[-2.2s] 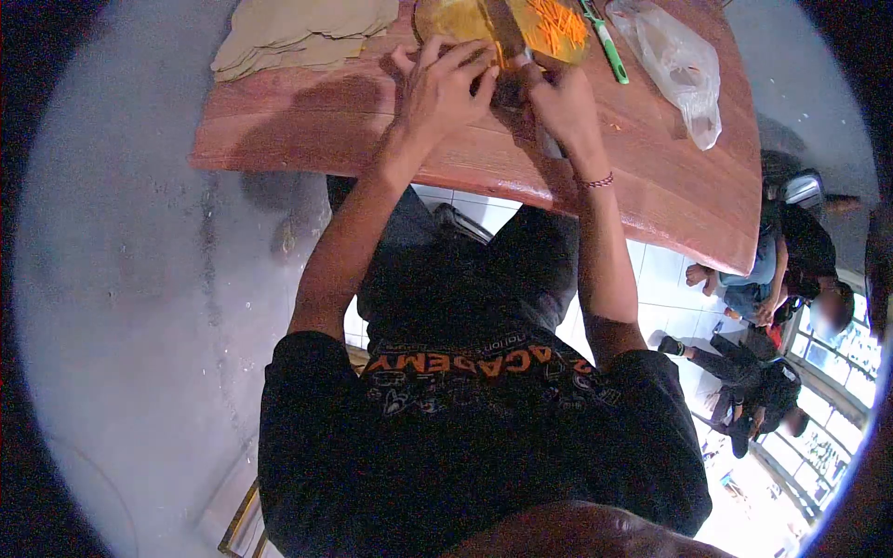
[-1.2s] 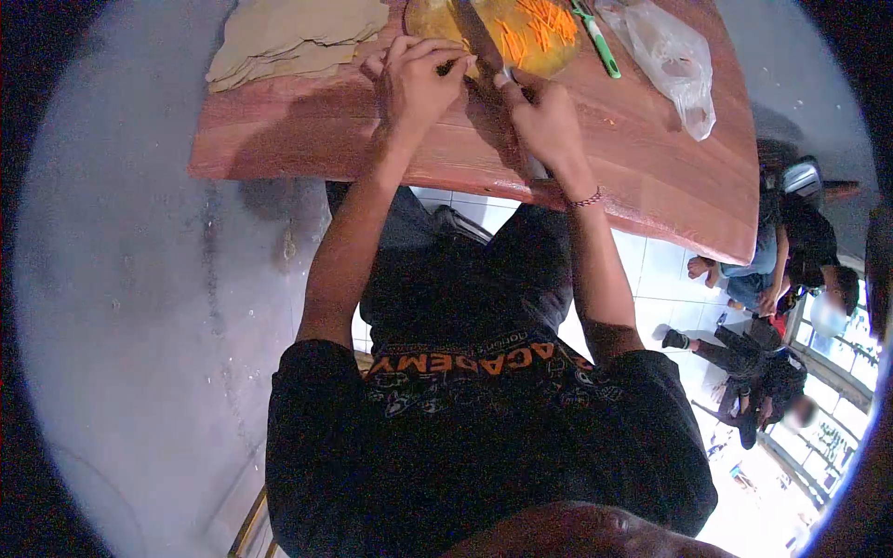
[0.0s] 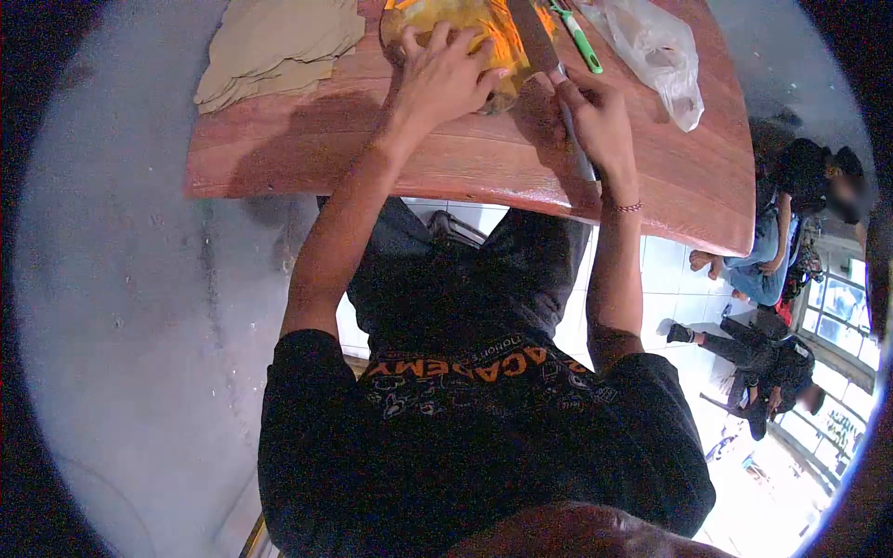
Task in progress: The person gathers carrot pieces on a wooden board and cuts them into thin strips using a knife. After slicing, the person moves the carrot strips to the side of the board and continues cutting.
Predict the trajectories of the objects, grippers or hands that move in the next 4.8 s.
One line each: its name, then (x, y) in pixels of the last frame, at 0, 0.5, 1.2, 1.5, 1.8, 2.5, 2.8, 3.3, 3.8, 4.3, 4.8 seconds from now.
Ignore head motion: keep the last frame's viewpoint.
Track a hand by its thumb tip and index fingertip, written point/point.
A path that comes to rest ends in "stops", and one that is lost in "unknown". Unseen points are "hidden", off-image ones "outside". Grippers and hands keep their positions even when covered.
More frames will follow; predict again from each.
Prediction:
kitchen knife: (550, 64) (550, 73) (544, 72) (542, 71) (549, 71) (553, 68) (549, 68) (509, 80) (486, 87) (481, 87) (471, 75)
carrot slice: hidden hidden hidden hidden hidden (505, 27) (491, 8) (445, 56) stops
left hand: (496, 72)/(489, 50) (509, 75)/(494, 54) (497, 57)/(499, 46) (487, 35)/(499, 32) (491, 38)/(495, 38) (510, 33)/(503, 22) outside/(493, 0) (442, 53)/(431, 39) (447, 65)/(436, 50) (444, 66)/(441, 58) (446, 68)/(440, 63)
right hand: (557, 76)/(553, 83) (558, 86)/(554, 86) (551, 83)/(538, 92) (551, 80)/(537, 92) (553, 82)/(538, 95) (556, 81)/(544, 96) (555, 81)/(542, 94) (519, 90)/(510, 109) (495, 102)/(498, 118) (490, 104)/(493, 108) (477, 88)/(488, 95)

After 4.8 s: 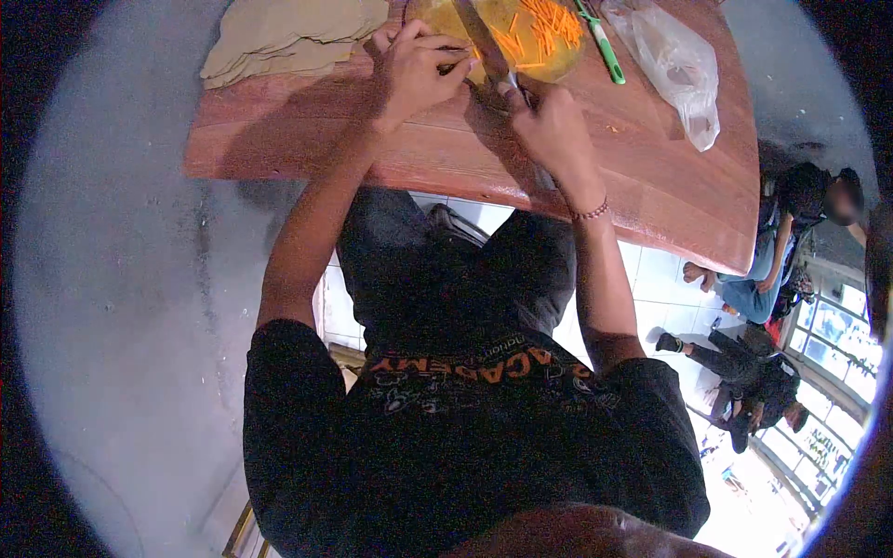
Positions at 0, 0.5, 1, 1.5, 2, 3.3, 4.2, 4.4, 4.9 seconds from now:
kitchen knife: (500, 74) (518, 67) (505, 84) (556, 62) (553, 68) (541, 68) (529, 71) (521, 54) (518, 46)
carrot slice: hidden hidden hidden hidden hidden (485, 30) (496, 33) (497, 39) (498, 42)
left hand: (472, 64)/(465, 58) (473, 66)/(468, 55) (411, 2)/outside outside outside (486, 37)/(476, 26) (492, 41)/(488, 36) stops
right hand: (506, 88)/(514, 96) (521, 78)/(525, 87) (513, 96)/(513, 101) (564, 76)/(564, 77) (561, 79)/(556, 85) (550, 78)/(542, 87) (539, 86)/(543, 92) (530, 67)/(535, 74) (527, 57)/(528, 63)

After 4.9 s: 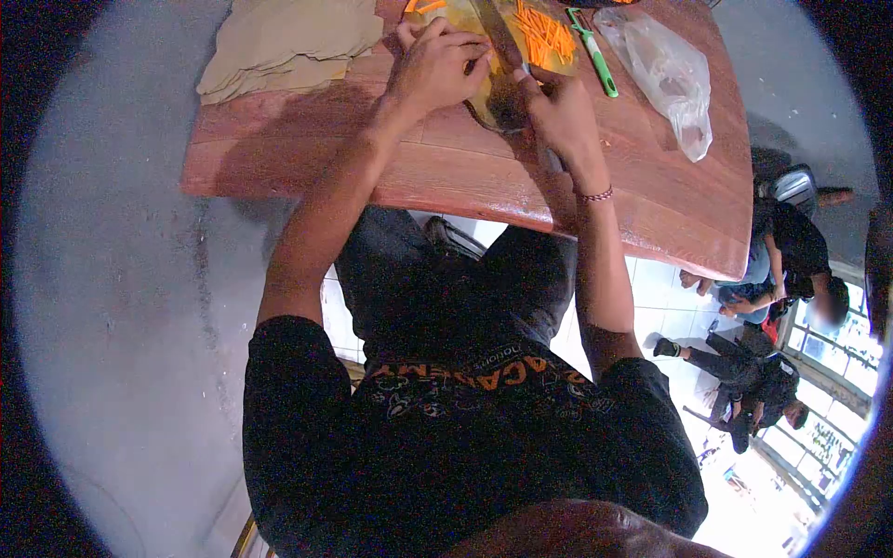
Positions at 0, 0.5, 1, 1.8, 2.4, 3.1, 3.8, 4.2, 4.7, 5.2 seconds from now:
kitchen knife: (512, 63) (506, 51) (515, 52) (542, 50) (526, 73) (525, 76) (506, 83) (497, 63) (495, 64) (492, 56)
carrot slice: hidden hidden hidden (420, 1) (460, 47) (475, 48) stops
left hand: (489, 62)/(485, 51) (488, 60)/(484, 54) (456, 25)/(458, 16) (406, 17)/(400, 5) (457, 56)/(450, 32) (470, 60)/(466, 33) (476, 65)/(471, 55) stops
right hand: (521, 74)/(522, 80) (509, 61)/(521, 72) (522, 57)/(524, 67) (547, 65)/(549, 75) (535, 80)/(527, 100) (534, 86)/(523, 102) (513, 98)/(514, 107) (499, 69)/(510, 81) (498, 77)/(510, 90) (492, 73)/(509, 84)

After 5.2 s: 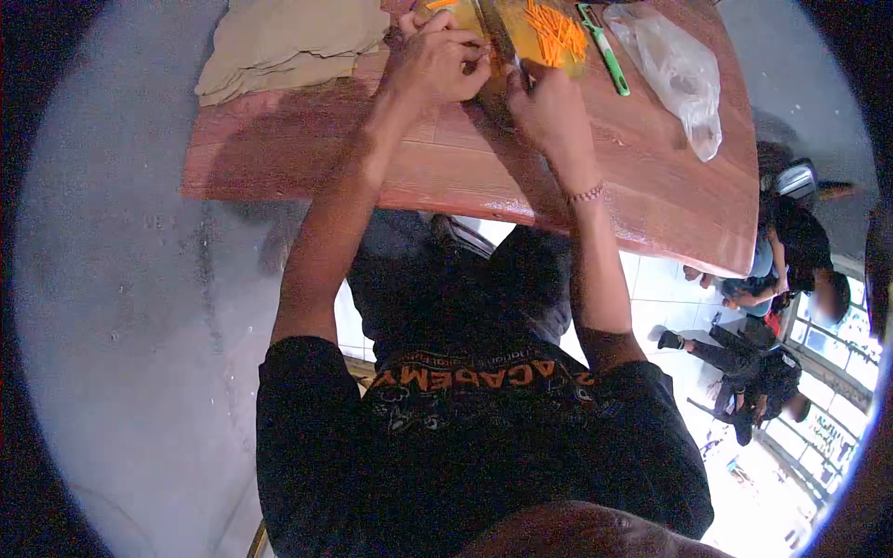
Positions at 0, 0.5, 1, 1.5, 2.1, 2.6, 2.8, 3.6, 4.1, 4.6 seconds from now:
kitchen knife: (507, 54) (507, 54) (506, 64) (504, 58) (516, 55) (504, 62) (501, 61) (495, 54) (556, 59) (554, 76)
carrot slice: (441, 4) (441, 4) (441, 4) (441, 4) (441, 4) (441, 4) (441, 4) (441, 4) outside (468, 17)
left hand: (482, 63)/(480, 58) (479, 61)/(476, 55) (479, 62)/(473, 57) (480, 65)/(477, 59) (482, 66)/(480, 60) (484, 65)/(476, 63) (484, 67)/(477, 64) (451, 23)/(445, 14) (444, 6)/outside (463, 33)/(450, 32)
right hand: (507, 72)/(524, 83) (511, 65)/(522, 73) (510, 78)/(522, 92) (507, 80)/(520, 90) (521, 65)/(528, 72) (508, 78)/(516, 88) (502, 80)/(515, 89) (495, 63)/(507, 74) (559, 70)/(563, 75) (562, 90)/(561, 95)

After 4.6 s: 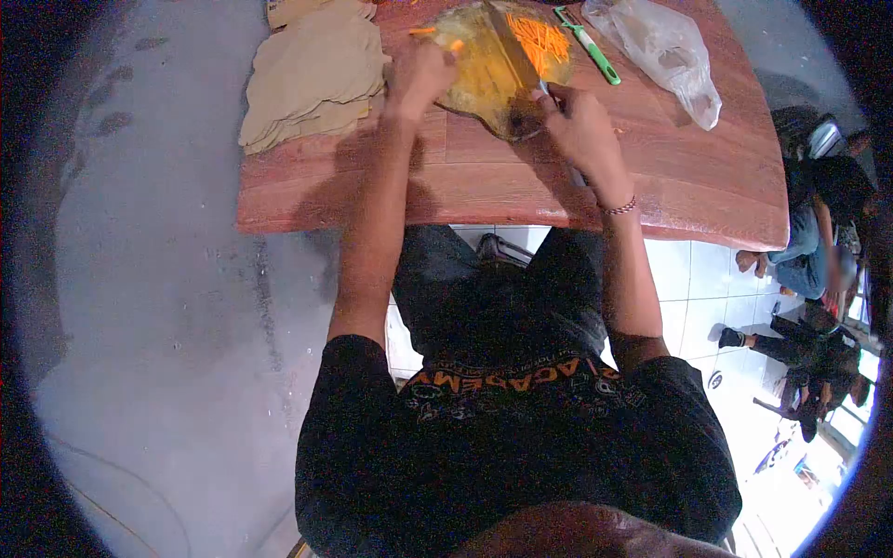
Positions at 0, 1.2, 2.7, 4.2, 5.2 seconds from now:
kitchen knife: (530, 81) (503, 88) (493, 87) (496, 86) (488, 72)
carrot slice: (455, 46) (484, 75) stops
left hand: (453, 61)/(444, 63) (483, 82)/(473, 75) (478, 86)/(474, 83) stops
right hand: (538, 91)/(544, 97) (510, 105)/(518, 109) (499, 102)/(515, 107) (501, 98)/(515, 94) (489, 83)/(506, 87)

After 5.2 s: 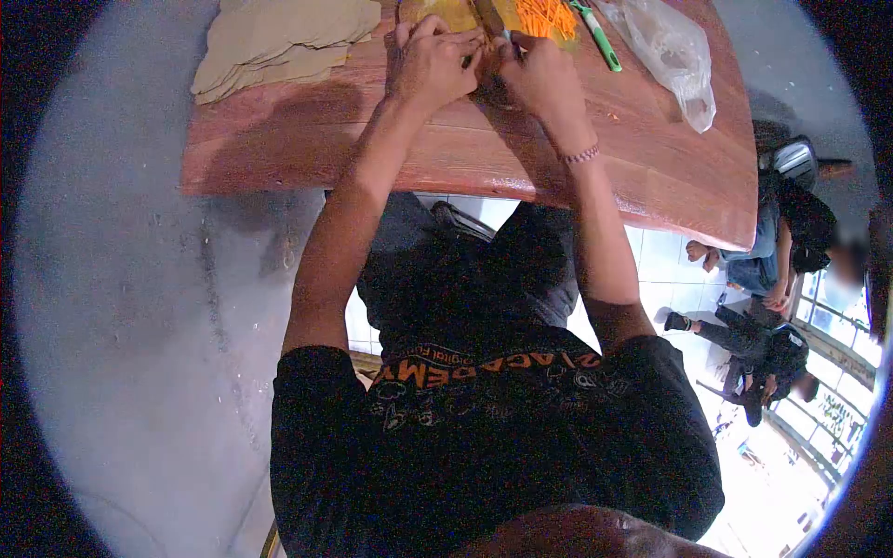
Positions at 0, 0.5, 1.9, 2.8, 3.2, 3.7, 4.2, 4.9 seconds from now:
kitchen knife: (498, 33) (505, 48) (500, 35) (531, 53) (527, 48) (518, 50) (520, 48) (518, 36)
left hand: (482, 54)/(478, 43) (481, 50)/(477, 43) (463, 32)/(457, 20) (482, 36)/(469, 22) (490, 41)/(478, 19) (491, 41)/(481, 33) (498, 40)/(481, 34) (489, 45)/(482, 36)
right hand: (498, 46)/(512, 53) (513, 60)/(515, 61) (504, 48)/(512, 55) (539, 66)/(543, 72) (535, 60)/(536, 59) (525, 63)/(529, 67) (528, 60)/(534, 67) (525, 44)/(531, 47)

